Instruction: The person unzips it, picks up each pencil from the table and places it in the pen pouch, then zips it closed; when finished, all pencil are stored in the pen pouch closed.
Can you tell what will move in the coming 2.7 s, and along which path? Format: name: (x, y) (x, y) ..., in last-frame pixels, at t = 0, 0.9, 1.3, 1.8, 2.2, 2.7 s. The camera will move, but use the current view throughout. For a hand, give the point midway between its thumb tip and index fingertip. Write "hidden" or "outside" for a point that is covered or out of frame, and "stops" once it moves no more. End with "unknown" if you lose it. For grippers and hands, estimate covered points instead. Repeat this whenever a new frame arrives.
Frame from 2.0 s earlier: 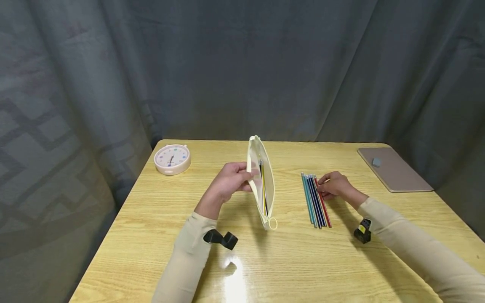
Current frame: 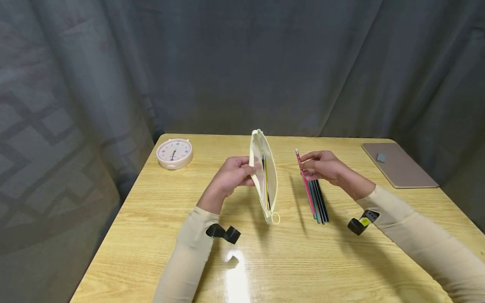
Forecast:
red pencil: (305, 182) (292, 178) (282, 176) (275, 171) (273, 168) (271, 171)
right hand: (304, 163) (289, 157) (279, 155) (274, 148) stops

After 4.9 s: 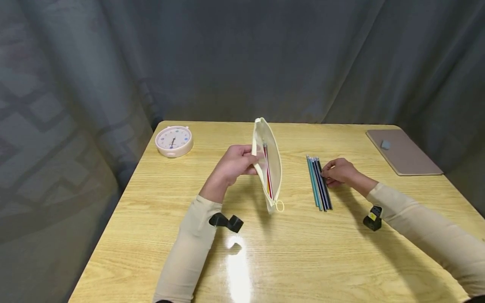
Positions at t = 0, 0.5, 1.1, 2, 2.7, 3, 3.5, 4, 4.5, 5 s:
dark gray pencil: (324, 183) (327, 184) (325, 169) (308, 163) (280, 161) (276, 160) (272, 161) (271, 161) (270, 172) (271, 172)
right hand: (326, 175) (329, 176) (329, 158) (308, 149) (279, 145) (275, 146) (273, 145) (272, 144) (298, 136) (319, 161)

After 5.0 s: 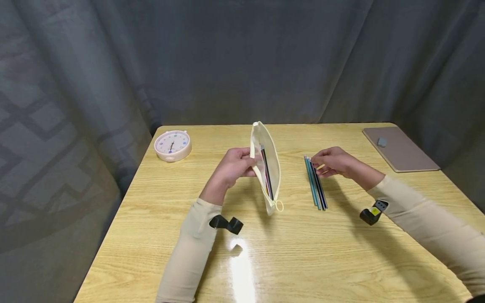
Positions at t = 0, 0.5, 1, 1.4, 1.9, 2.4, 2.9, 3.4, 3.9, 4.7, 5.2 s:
dark blue pencil: (320, 183) (320, 183) (320, 183) (321, 185) (321, 182) (319, 163) (309, 161) (288, 162) (273, 159) (268, 158) (265, 160)
right hand: (316, 160) (319, 170) (320, 172) (321, 175) (323, 171) (323, 149) (311, 144) (290, 145) (277, 142) stops

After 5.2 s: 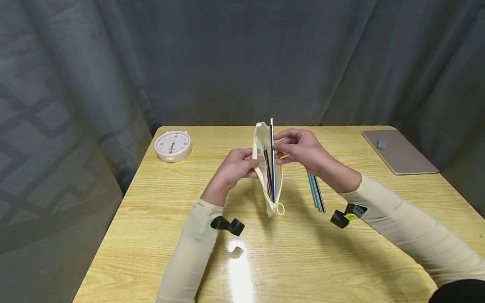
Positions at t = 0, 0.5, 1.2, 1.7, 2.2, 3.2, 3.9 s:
dark blue pencil: (273, 161) (268, 173) stops
right hand: (278, 143) (297, 143) (314, 169) (318, 173) (319, 175) (319, 177) (320, 172)

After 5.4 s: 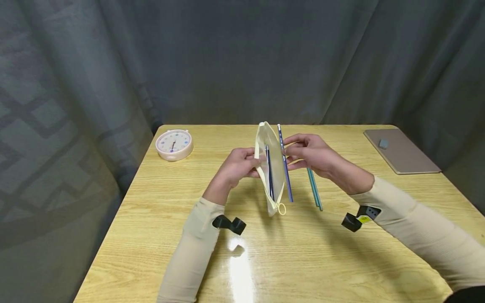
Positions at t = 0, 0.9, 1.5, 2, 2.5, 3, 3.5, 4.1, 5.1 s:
dark blue pencil: (286, 163) (276, 159) (278, 159) (270, 165) (271, 174) stops
right hand: (286, 148) (280, 144) (281, 144) (281, 143) (299, 144) (313, 169) (315, 172) stops

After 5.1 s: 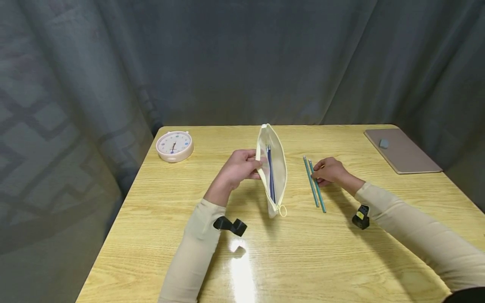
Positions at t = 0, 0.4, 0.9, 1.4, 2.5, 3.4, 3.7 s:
light teal pencil: (318, 186) (318, 187) (310, 182) (301, 175) (282, 160) (273, 168) (272, 175)
right hand: (317, 175) (317, 175) (310, 168) (302, 157) (287, 140) (285, 142) (298, 139)

